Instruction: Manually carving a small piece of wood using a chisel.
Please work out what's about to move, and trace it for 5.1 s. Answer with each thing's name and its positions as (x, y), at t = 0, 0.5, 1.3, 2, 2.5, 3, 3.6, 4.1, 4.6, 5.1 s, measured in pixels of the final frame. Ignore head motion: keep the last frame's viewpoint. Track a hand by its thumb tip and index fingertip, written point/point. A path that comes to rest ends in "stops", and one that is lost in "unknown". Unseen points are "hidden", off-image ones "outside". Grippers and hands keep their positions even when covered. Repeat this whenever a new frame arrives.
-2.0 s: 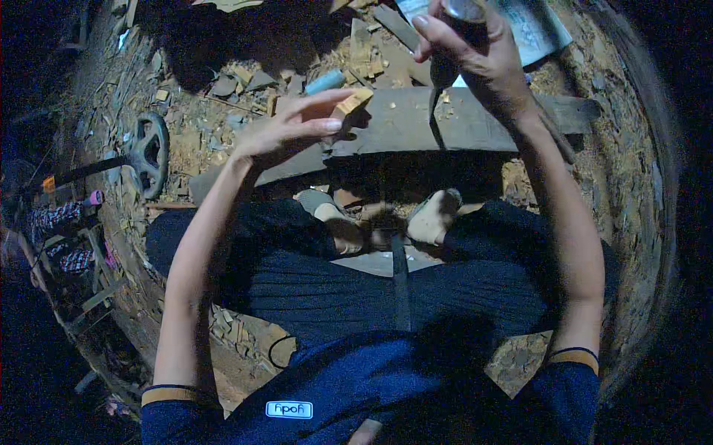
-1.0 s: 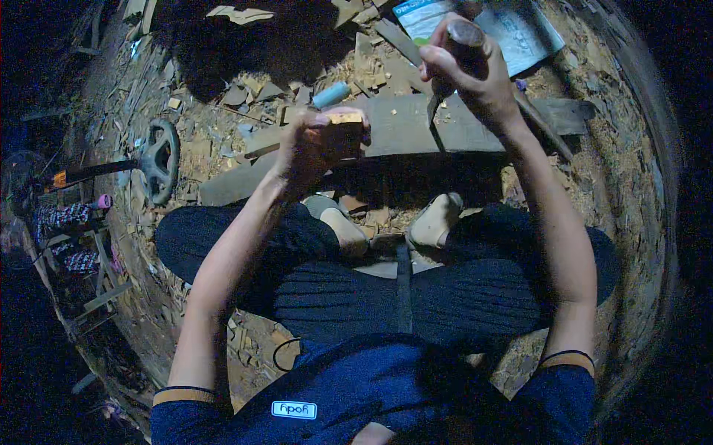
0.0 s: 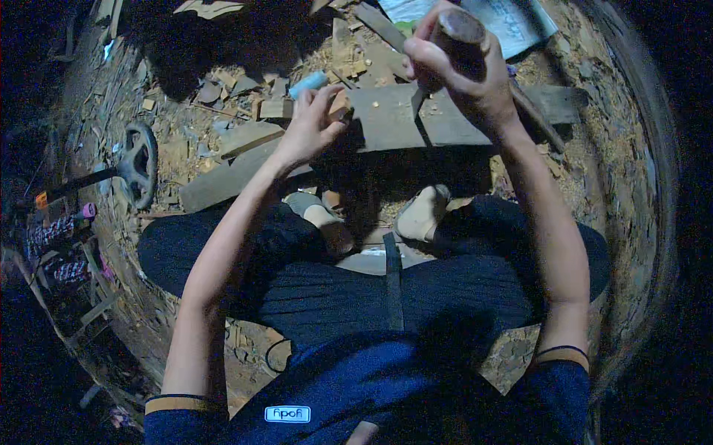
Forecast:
small wooden block: (339, 108) (343, 110) (338, 112) (343, 114) (341, 115) (342, 115) (343, 115) (341, 104) (337, 133) (346, 110)
chisel with round handle: (435, 69) (440, 67) (392, 65) (362, 61) (346, 64) (339, 67) (334, 65) (346, 62) (361, 60) (357, 62)
left hand: (345, 126)/(337, 89) (335, 128)/(335, 95) (335, 123)/(327, 101) (335, 129)/(331, 98) (335, 129)/(331, 98) (336, 129)/(329, 98) (337, 130)/(334, 99) (337, 120)/(334, 77) (332, 155)/(319, 123) (328, 117)/(337, 95)
right hand: (409, 43)/(423, 49) (406, 20)/(422, 39) (363, 4)/(379, 25) (335, 5)/(348, 23) (319, 9)/(333, 25) (321, 6)/(335, 21) (317, 9)/(329, 21) (304, 42)/(315, 34) (319, 26)/(333, 31) (327, 5)/(343, 18)

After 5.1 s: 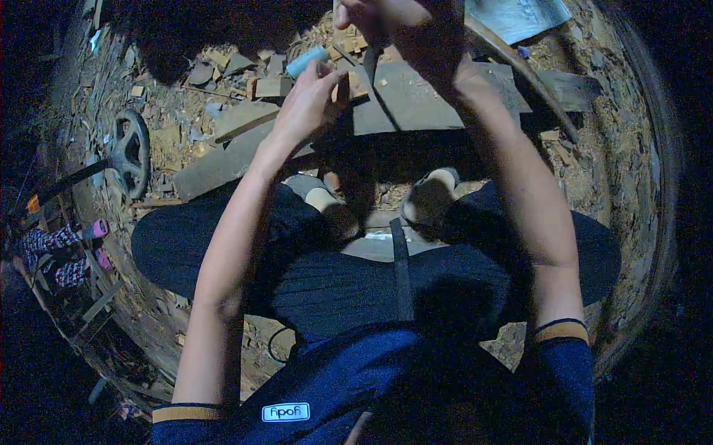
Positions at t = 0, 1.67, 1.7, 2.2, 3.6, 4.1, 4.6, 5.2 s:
chisel with round handle: (377, 36) (355, 35) (357, 36) (360, 28) (358, 32) (359, 32) (357, 34) (353, 11)
left hand: (332, 95)/(342, 71) (338, 101)/(345, 73) (338, 101)/(345, 73) (340, 94)/(334, 65) (350, 99)/(343, 72) (350, 99)/(344, 72) (348, 98)/(341, 67) outside
right hand: outside outside outside outside outside outside (305, 3)/outside (302, 29)/outside

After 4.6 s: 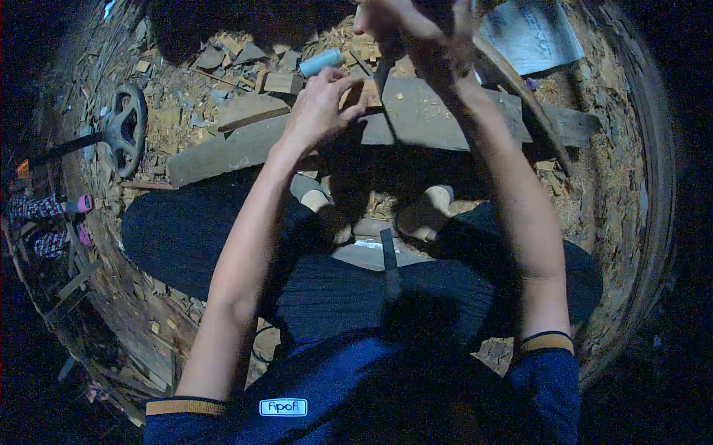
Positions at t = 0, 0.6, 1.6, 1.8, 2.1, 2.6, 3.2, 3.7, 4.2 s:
chisel with round handle: (393, 48) (395, 26) (407, 28) (385, 22) (412, 28) (419, 24) (410, 27) (400, 30) (391, 34)
curved wooden club mallet: (518, 87) (518, 87) (517, 9) (591, 36) (599, 64) (544, 17) (593, 65) outside (553, 22)
left hand: (360, 105)/(358, 74) (451, 1)/outside (463, 19)/(433, 30) (471, 13)/(454, 23) (462, 16)/(436, 27) (467, 28)/(449, 23) (461, 28)/(445, 24) (443, 29)/(418, 29) (429, 22)/(406, 31)
right hand: (351, 7)/(361, 0) (339, 32)/outside (521, 55)/(533, 20) unknown

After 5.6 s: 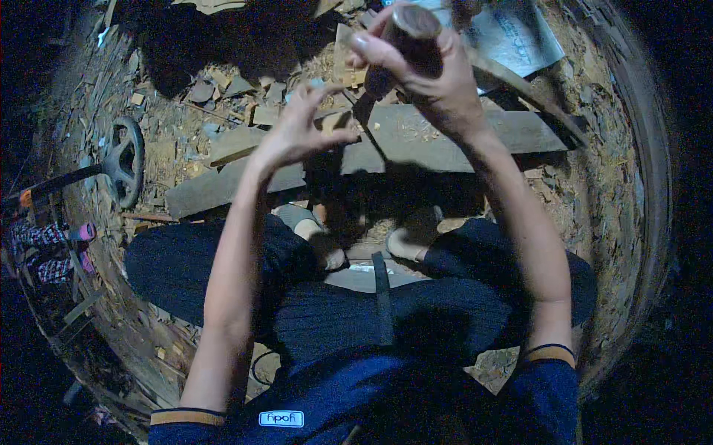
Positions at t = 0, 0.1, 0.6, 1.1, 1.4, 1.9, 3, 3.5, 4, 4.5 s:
chisel with round handle: (385, 73) (388, 79) (412, 93) (405, 87) (406, 84) (371, 92) (420, 110) (391, 87) (389, 78) (394, 78)
left hand: (356, 138)/(345, 84) (349, 146)/(341, 102) (341, 145)/(337, 108) (345, 140)/(342, 109) (345, 144)/(341, 112) (345, 145)/(336, 113) (339, 122)/(333, 111) (331, 138)/(324, 101) (329, 140)/(330, 104) (335, 141)/(336, 104)
right hand: (360, 44)/(365, 43) (348, 62)/(365, 65) (393, 74)/(412, 73) (381, 68)/(404, 68) (388, 65)/(400, 66) (333, 79)/(363, 78) (392, 93)/(413, 89) (368, 46)/(376, 62) (381, 15)/(393, 29) (356, 39)/(369, 53)

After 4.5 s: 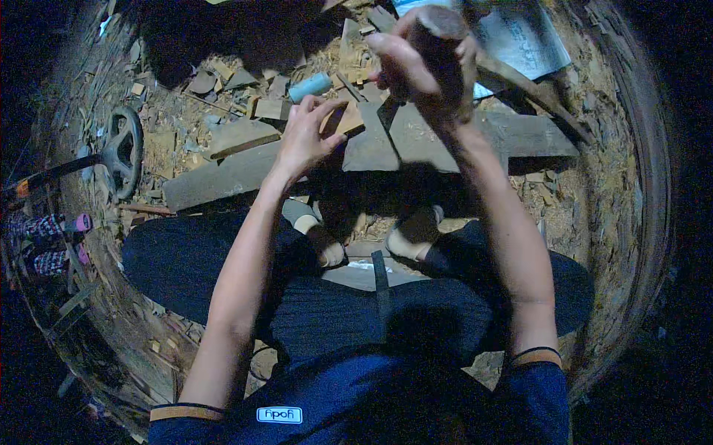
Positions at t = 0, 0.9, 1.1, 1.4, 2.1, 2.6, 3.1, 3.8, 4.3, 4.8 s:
small wooden block: (346, 120) (354, 140) (347, 141) (348, 127) (340, 124) (345, 124) (349, 121) (351, 122) (343, 122) (342, 123)
chisel with round handle: (410, 78) (417, 79) (433, 83) (435, 84) (396, 58) (384, 68) (373, 53) (384, 63) (373, 62) (362, 77)
left hand: (340, 137)/(343, 100) (363, 144)/(353, 108) (349, 156)/(346, 117) (349, 136)/(343, 115) (325, 126)/(339, 110) (321, 122)/(337, 111) (329, 125)/(337, 112) (330, 131)/(335, 114) (329, 129)/(330, 112) (333, 132)/(338, 113)
right hand: (375, 37)/(386, 51) (395, 31)/(407, 50) (414, 44)/(420, 61) (408, 43)/(415, 65) (325, 39)/(343, 33) (290, 30)/(300, 15) (292, 34)/outside (352, 63)/(367, 45) (322, 34)/(334, 10) (311, 77)/(310, 40)

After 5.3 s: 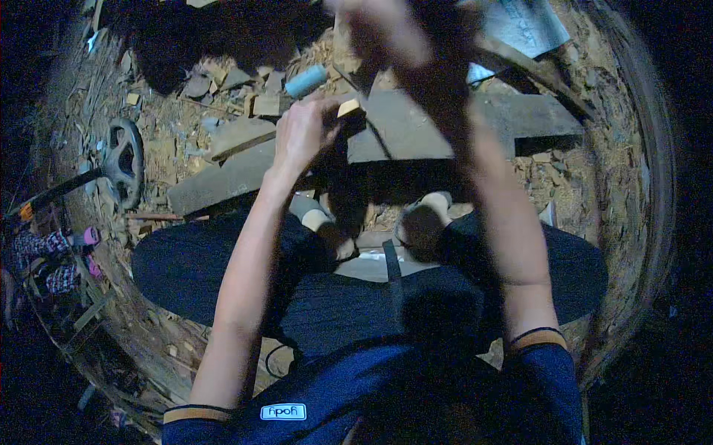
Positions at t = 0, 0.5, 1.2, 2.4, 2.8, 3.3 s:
chisel with round handle: (381, 47) (383, 54) (441, 74) (386, 63) (381, 68) (435, 67)
left hand: (335, 124)/(337, 107) (333, 124)/(336, 112) (339, 135)/(338, 102) (325, 126)/(323, 121) (324, 127)/(320, 120) (341, 133)/(336, 105)
right hand: (345, 13)/(348, 27) (331, 39)/(343, 36) (415, 23)/(431, 41) (349, 34)/(362, 31) (342, 31)/(361, 34) (398, 32)/(408, 43)

